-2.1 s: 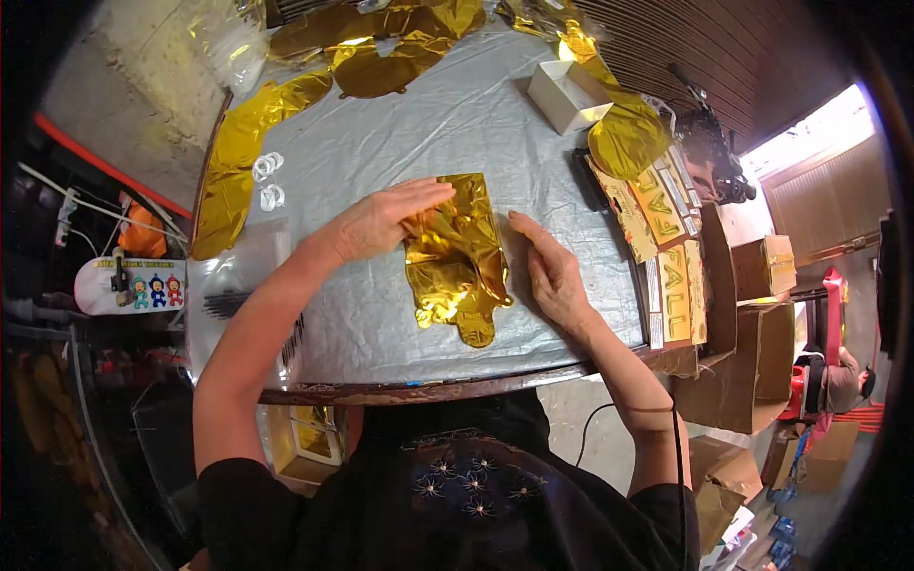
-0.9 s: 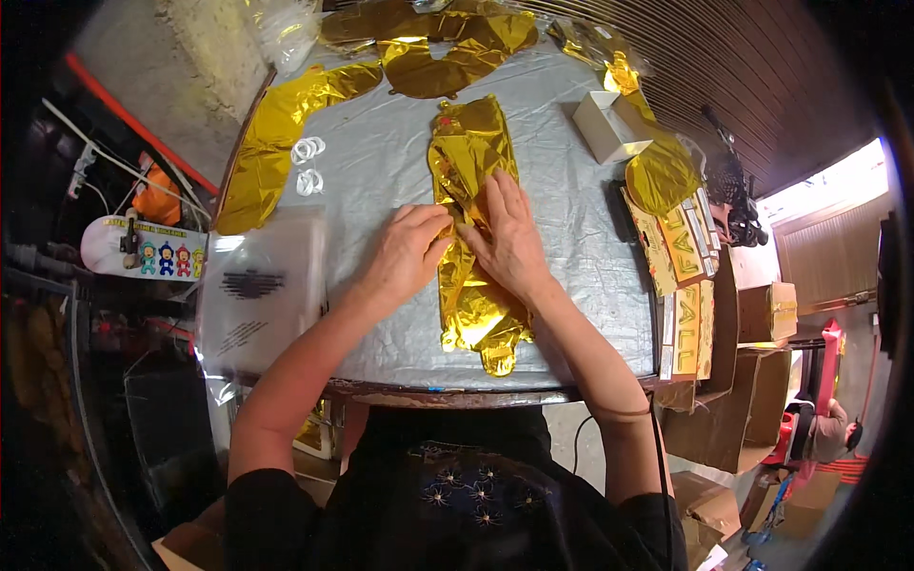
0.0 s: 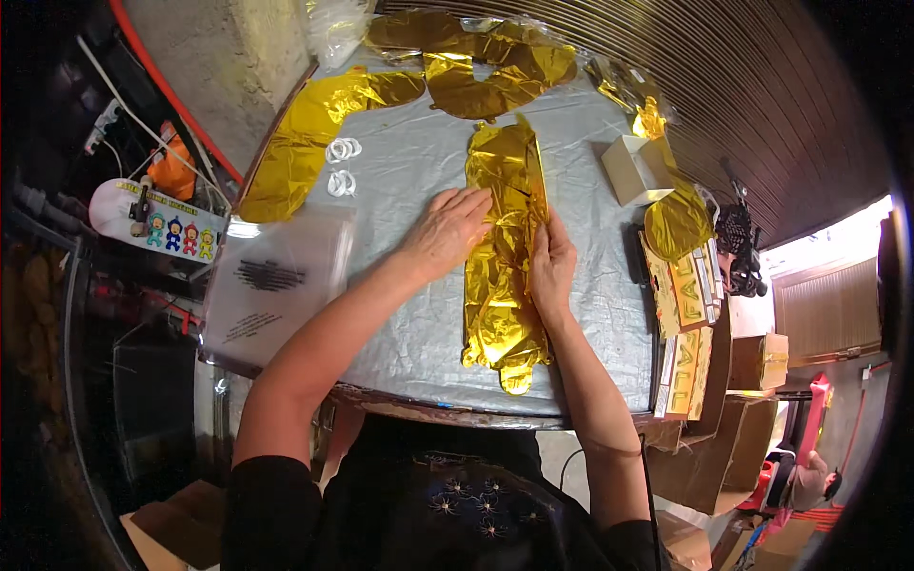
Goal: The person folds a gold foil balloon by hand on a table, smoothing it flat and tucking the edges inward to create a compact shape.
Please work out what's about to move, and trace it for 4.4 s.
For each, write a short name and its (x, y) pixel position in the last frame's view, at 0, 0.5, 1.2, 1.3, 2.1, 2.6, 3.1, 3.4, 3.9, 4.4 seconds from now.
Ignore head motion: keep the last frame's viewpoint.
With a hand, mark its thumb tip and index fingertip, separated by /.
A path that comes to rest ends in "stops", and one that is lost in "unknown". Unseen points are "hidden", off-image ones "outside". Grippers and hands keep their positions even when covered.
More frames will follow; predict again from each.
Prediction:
gold foil balloon: (506, 250) (509, 254) (506, 257) (507, 258) (518, 258) (526, 253) (525, 254) (521, 255) (497, 261) (498, 261)
left hand: (485, 229)/(489, 201) (480, 228)/(491, 202) (489, 233)/(507, 200) (490, 234)/(509, 202) (492, 240)/(510, 208) (489, 239)/(505, 207) (497, 231)/(508, 203) (494, 224)/(508, 202) (455, 167)/(461, 157) (471, 168)/(462, 151)
right hand: (539, 222)/(538, 200) (548, 225)/(545, 205) (508, 230)/(531, 224) (508, 221)/(533, 222) (552, 226)/(543, 201) (516, 294)/(510, 274) (564, 254)/(570, 223) (518, 245)/(537, 213) (486, 260)/(505, 216) (470, 274)/(484, 228)

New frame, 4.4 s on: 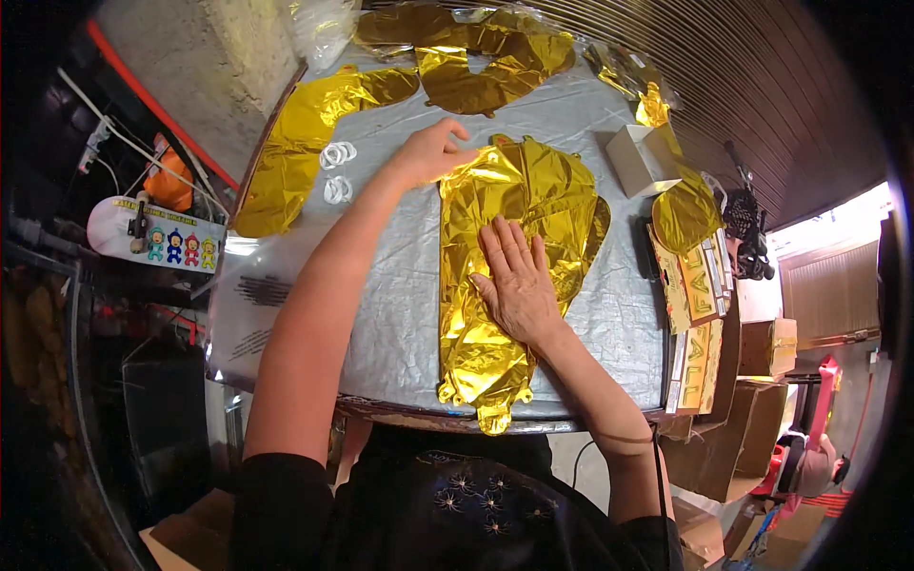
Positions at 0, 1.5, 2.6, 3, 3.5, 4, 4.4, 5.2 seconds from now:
left hand: (471, 166)/(461, 148) (481, 206)/(477, 167) (480, 215)/(504, 181) (476, 196)/(488, 166) (506, 203)/(503, 171) (514, 208)/(503, 173) (512, 208)/(502, 172) (506, 211)/(507, 175)
right hand: (475, 276)/(488, 228) (473, 254)/(486, 209) (495, 263)/(509, 220) unknown

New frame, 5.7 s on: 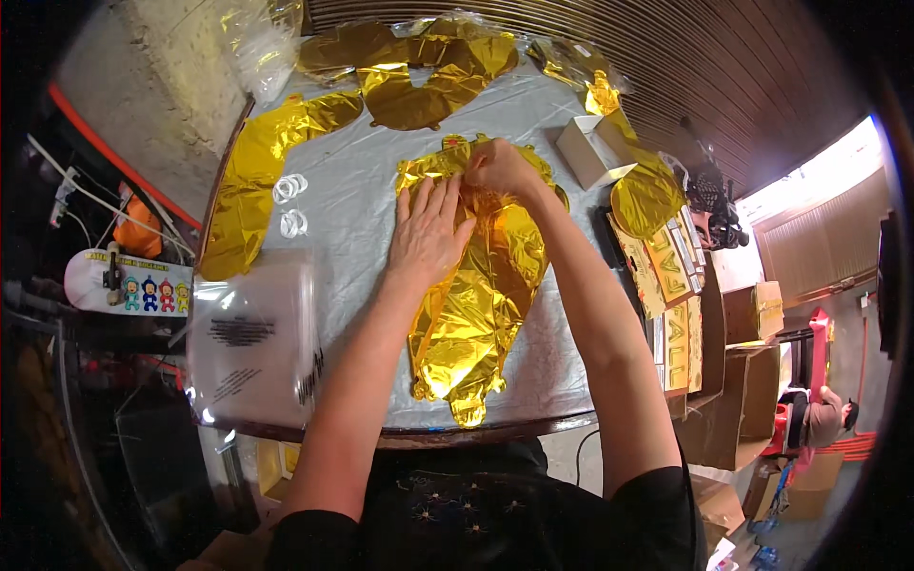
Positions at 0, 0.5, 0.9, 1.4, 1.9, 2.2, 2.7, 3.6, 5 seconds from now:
gold foil balloon: (474, 266) (478, 264) (478, 264) (470, 265) (466, 263) (472, 263) (461, 266) (453, 270) (447, 272)
left hand: (470, 221)/(451, 175) (473, 222)/(453, 173) (474, 220)/(452, 175) (463, 222)/(464, 188) (466, 220)/(472, 194) (465, 218)/(472, 192) (460, 227)/(461, 192) (468, 226)/(460, 176) (419, 198)/(424, 177)
right hand: (463, 175)/(471, 169) (474, 183)/(482, 185) (468, 174)/(473, 175) (514, 212)/(504, 190) (534, 202)/(556, 200) (537, 184)/(536, 190) (524, 221)/(497, 193) (513, 228)/(485, 195) (480, 226)/(475, 201)

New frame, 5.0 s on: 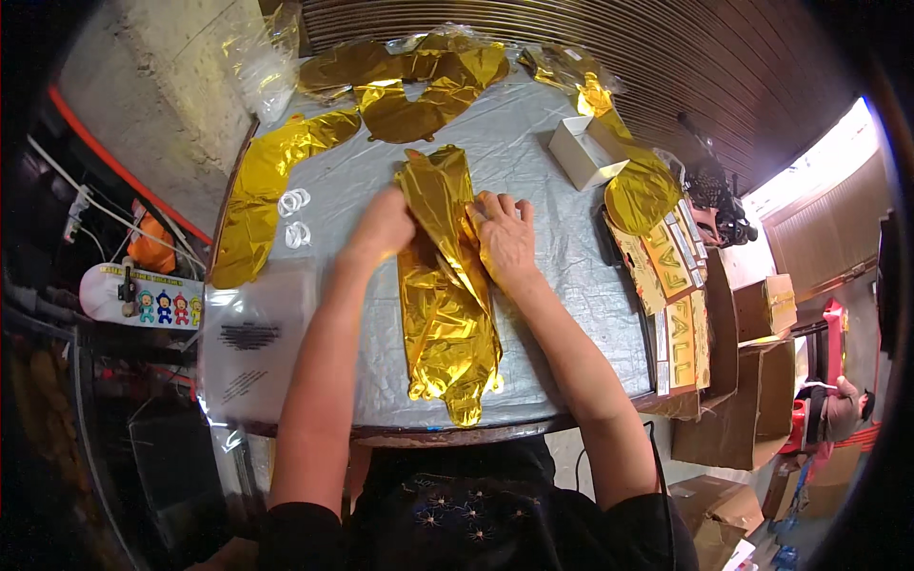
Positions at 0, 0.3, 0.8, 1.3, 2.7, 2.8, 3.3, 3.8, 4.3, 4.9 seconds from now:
left hand: (416, 206)/(421, 186) (452, 177)/(464, 169) (466, 193)/(470, 184) (465, 206)/(473, 191) (477, 212)/(474, 191) (480, 211)/(479, 189) (483, 219)/(480, 202) (483, 220)/(479, 200) (480, 207)/(478, 191) (398, 193)/(374, 200)
right hand: (477, 230)/(472, 206) (480, 231)/(469, 205) (485, 228)/(472, 202) (494, 242)/(489, 206) (432, 329)/(442, 273) (432, 329)/(443, 273) (444, 329)/(442, 282) (447, 319)/(469, 270) (461, 248)/(459, 242) (453, 243)/(453, 232)

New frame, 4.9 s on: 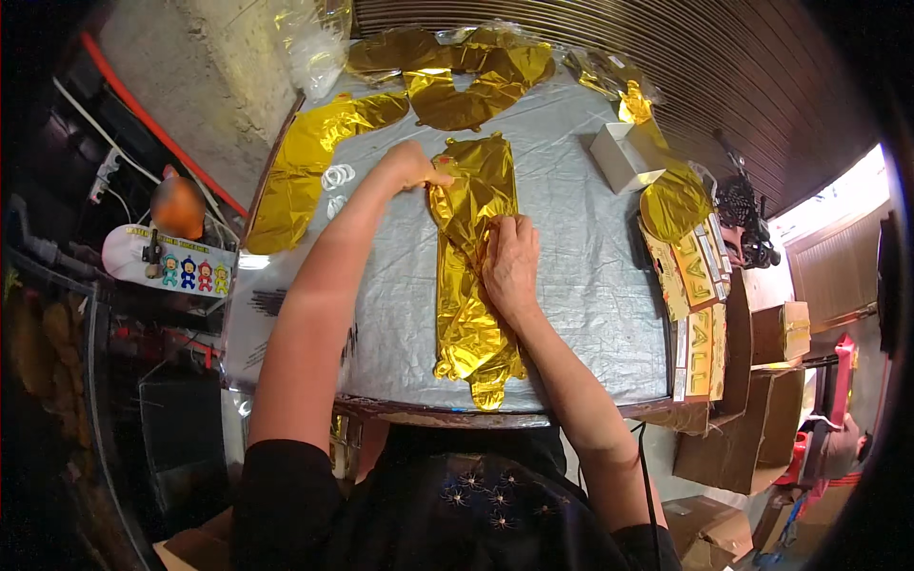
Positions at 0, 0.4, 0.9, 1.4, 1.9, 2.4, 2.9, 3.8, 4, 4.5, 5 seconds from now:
left hand: (445, 180)/(421, 184) (464, 161)/(451, 163) (475, 149)/(461, 159) (488, 145)/(482, 152) (493, 152)/(491, 157) (470, 175)/(468, 144) (502, 189)/(511, 182) (446, 180)/(436, 182) (450, 168)/(447, 167) (477, 165)/(474, 161) (484, 166)/(478, 155)
right hand: (496, 233)/(497, 223) (500, 231)/(501, 220) (486, 232)/(503, 217) (481, 238)/(507, 218) (487, 241)/(507, 217) (467, 248)/(485, 213) (459, 253)/(480, 219) (490, 235)/(497, 207) (495, 231)/(501, 206) (505, 227)/(513, 205) (490, 235)/(509, 211)

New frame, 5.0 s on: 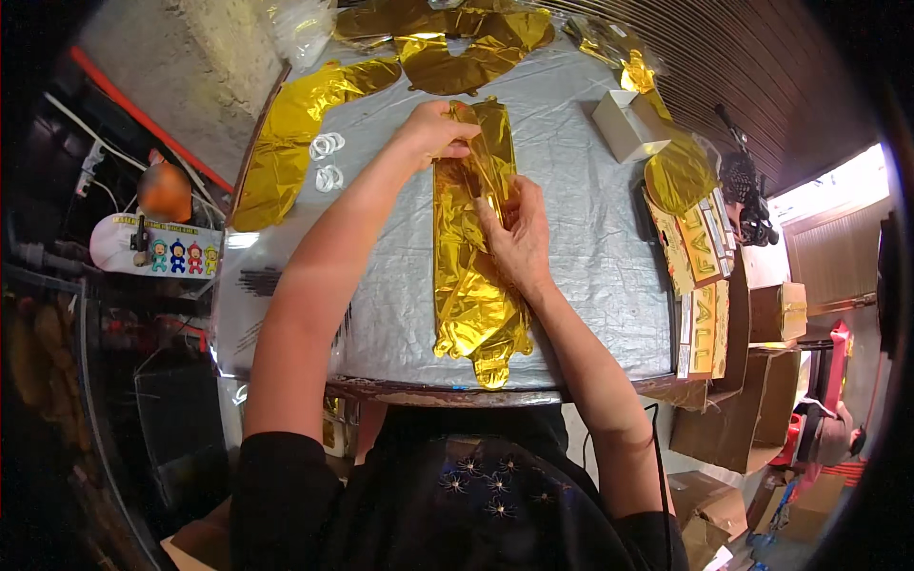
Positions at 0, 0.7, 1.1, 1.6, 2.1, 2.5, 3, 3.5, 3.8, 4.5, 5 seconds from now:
left hand: (477, 131)/(471, 120) (484, 130)/(468, 142) (496, 160)/(475, 160) (464, 149)/(462, 139) (483, 143)/(488, 114) (506, 180)/(516, 170) stops
right hand: (485, 203)/(505, 177) (494, 209)/(504, 203) (496, 209)/(505, 200) (495, 220)/(496, 198) (475, 228)/(481, 211) (515, 214)/(498, 199) (493, 255)/(513, 253) (507, 255)/(516, 246) (521, 295)/(527, 289) (492, 259)/(508, 249) (539, 310)/(542, 299)

